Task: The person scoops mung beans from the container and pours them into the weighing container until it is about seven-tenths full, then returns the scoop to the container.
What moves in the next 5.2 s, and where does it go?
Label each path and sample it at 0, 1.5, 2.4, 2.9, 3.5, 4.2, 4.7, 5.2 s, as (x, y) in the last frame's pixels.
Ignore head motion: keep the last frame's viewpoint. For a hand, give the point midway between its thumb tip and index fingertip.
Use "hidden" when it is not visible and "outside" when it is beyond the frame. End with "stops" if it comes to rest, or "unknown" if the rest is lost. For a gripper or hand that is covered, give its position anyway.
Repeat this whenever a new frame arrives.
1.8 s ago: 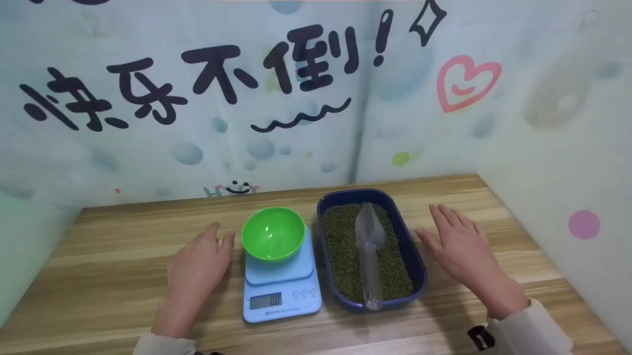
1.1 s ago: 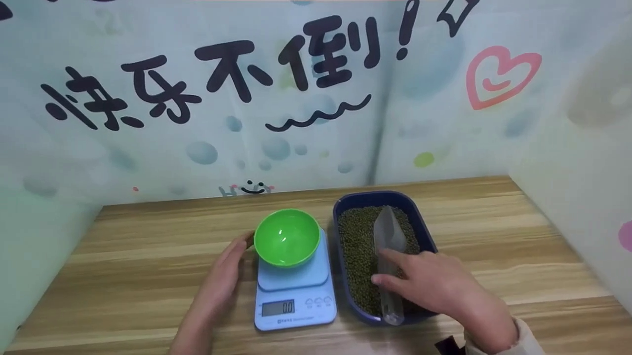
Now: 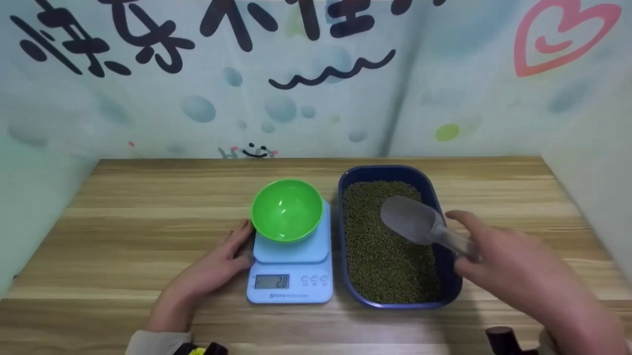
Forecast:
clear plastic scoop: (425, 227) (415, 252) (384, 234) (383, 232) (382, 235) (385, 235) (384, 235) (385, 229)
right hand: (446, 230) (437, 265) (400, 249) (397, 246) stops

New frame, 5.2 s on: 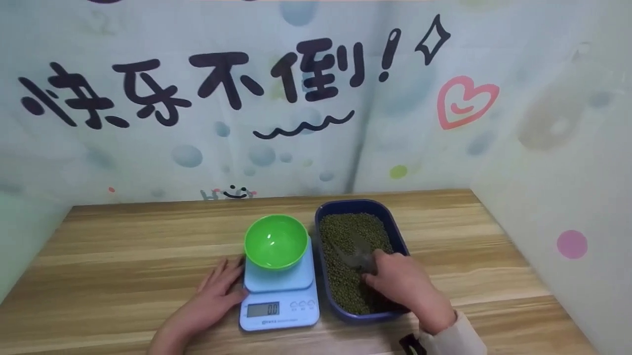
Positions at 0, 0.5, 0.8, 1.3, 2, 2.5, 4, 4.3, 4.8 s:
clear plastic scoop: (357, 252) (346, 246) (347, 246) (348, 245) (362, 227) (342, 224) (309, 243) stops
right hand: (367, 265) (360, 263) (360, 264) (364, 262) (375, 249) (362, 246) (333, 256) stops

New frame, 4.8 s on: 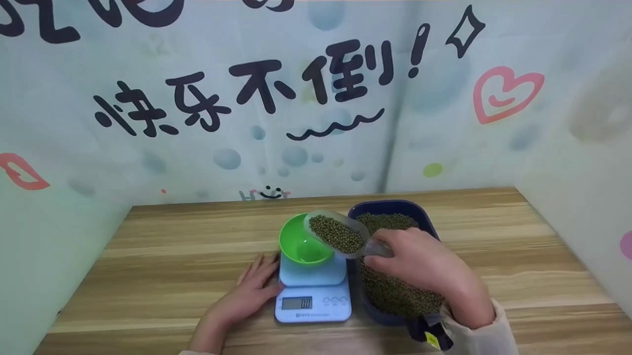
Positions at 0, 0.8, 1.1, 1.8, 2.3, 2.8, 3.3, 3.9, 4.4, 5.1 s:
right hand: (366, 248) (371, 247) (365, 245) (358, 239) (363, 238) (361, 239) (360, 239) (358, 235) stops

